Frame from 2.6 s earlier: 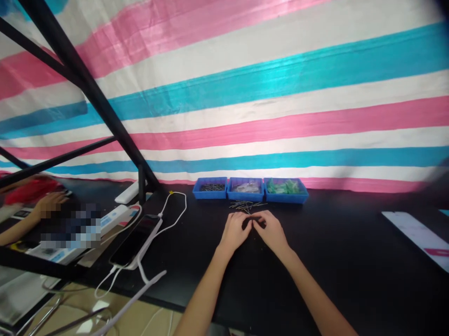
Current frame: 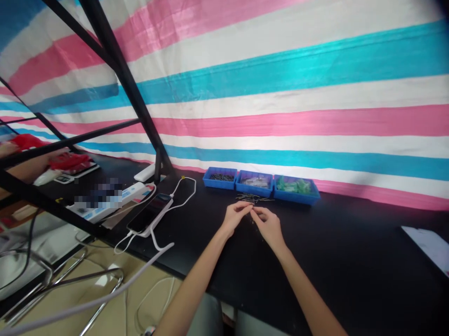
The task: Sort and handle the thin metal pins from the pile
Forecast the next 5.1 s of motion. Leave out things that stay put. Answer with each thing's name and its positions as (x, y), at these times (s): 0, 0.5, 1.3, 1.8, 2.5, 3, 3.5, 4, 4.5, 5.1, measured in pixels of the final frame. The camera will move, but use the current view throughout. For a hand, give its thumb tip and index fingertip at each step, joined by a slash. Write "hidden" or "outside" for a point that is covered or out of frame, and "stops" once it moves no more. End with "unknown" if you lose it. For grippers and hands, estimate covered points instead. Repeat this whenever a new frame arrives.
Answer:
left hand: (252, 207)/(252, 205) (253, 210)/(253, 210) (248, 199)/(249, 193) (251, 210)/(254, 209) (251, 206)/(250, 209) (249, 206)/(247, 206) (243, 202)/(244, 202) (239, 201)/(239, 201) (243, 203)/(243, 201) (245, 207)/(246, 206)
right hand: (252, 211)/(251, 210) (256, 207)/(255, 207) (263, 209)/(259, 205) (263, 209)/(262, 200) (265, 206)/(263, 202) (266, 208)/(261, 205) (266, 209)/(262, 202) (264, 206)/(262, 201) (263, 206)/(263, 201) (260, 208)/(259, 205)

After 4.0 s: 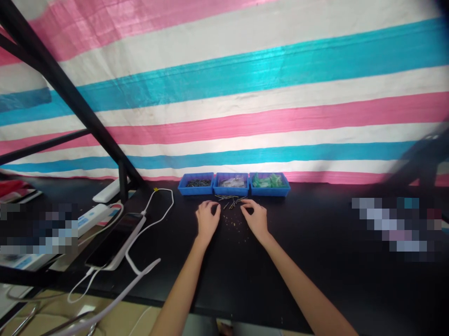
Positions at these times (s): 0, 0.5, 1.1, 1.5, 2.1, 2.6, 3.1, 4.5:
left hand: (219, 206)/(219, 205) (223, 207)/(223, 204) (225, 211)/(226, 210) (230, 210)/(231, 210) (232, 209)/(233, 209) (230, 206)/(230, 206) (225, 206)/(224, 207) (231, 207)/(231, 209)
right hand: (244, 207)/(241, 202) (243, 206)/(242, 202) (239, 209)/(239, 206) (238, 206)/(235, 207) (237, 206)/(235, 208) (230, 211)/(229, 215) (235, 206)/(233, 210) (231, 213)/(230, 216)

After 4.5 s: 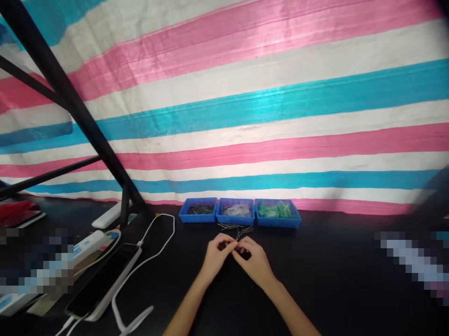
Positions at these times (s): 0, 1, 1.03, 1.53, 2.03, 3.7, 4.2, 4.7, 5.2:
thin metal pin: (236, 244) (236, 240) (237, 240) (224, 232) hidden hidden hidden hidden hidden
left hand: (236, 242)/(236, 244) (234, 242)/(233, 243) (235, 243)/(234, 244) (223, 233)/(220, 234) (198, 201)/(199, 194) unknown
right hand: (236, 249)/(235, 252) (240, 242)/(237, 244) (239, 242)/(237, 244) (240, 241)/(236, 241) (239, 243)/(234, 242) (240, 241)/(236, 241) (240, 242)/(236, 241) (256, 234)/(254, 233) (248, 240)/(244, 233)

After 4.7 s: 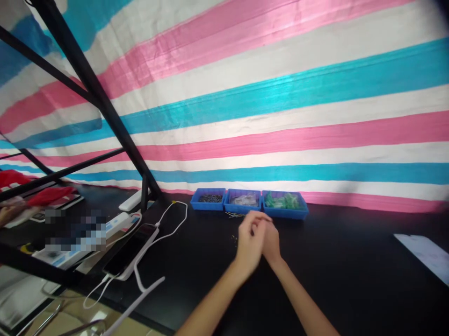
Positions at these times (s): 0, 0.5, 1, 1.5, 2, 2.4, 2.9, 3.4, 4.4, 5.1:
thin metal pin: hidden hidden hidden hidden hidden (248, 229) (242, 236) (239, 226) (243, 225) (243, 237)
left hand: (263, 222)/(273, 224) (245, 227)/(244, 226) (239, 224)/(240, 221) (246, 227)/(247, 227) (237, 224)/(233, 228) (244, 232)/(244, 230) (242, 243)/(238, 239) (238, 224)/(238, 224) (241, 227)/(242, 224) (245, 241)/(245, 240)
right hand: (261, 222)/(259, 221) (254, 227)/(250, 221) (252, 227)/(252, 227) (254, 222)/(252, 223) (253, 227)/(253, 227) (251, 231)/(249, 227) (248, 231)/(246, 227) (248, 228)/(247, 228) (245, 228)/(244, 227) (243, 233)/(244, 234)

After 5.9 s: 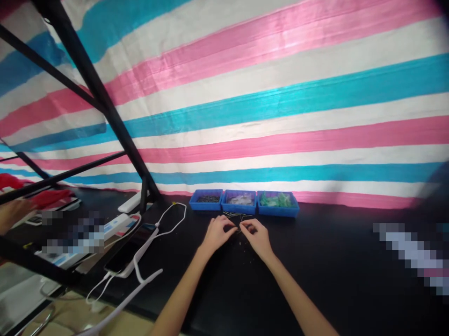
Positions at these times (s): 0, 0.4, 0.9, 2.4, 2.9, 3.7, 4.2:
left hand: (236, 228)/(235, 228) (236, 231)/(236, 232) (233, 229)/(233, 227) (234, 232)/(236, 231) (238, 238)/(239, 235) (236, 227)/(237, 227) (238, 230)/(236, 231)
right hand: (242, 225)/(241, 225) (244, 224)/(242, 222) (241, 232)/(239, 228) (243, 233)/(244, 236) (242, 226)/(243, 230) stops

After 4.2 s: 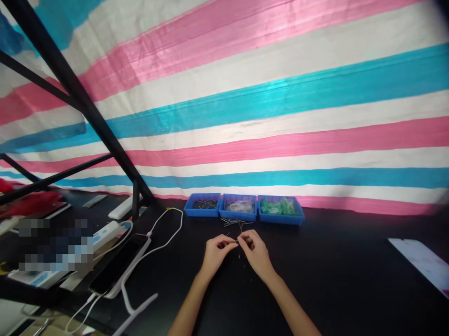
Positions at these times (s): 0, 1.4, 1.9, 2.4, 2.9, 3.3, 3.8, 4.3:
thin metal pin: (237, 243) (243, 233) (242, 232) (245, 234) (237, 232) hidden hidden hidden
left hand: (237, 244)/(236, 243) (241, 234)/(242, 235) (242, 232)/(243, 231) (243, 235)/(244, 235) (236, 228)/(236, 229) (204, 199)/(199, 195) (233, 224)/(230, 217) (237, 234)/(236, 231)

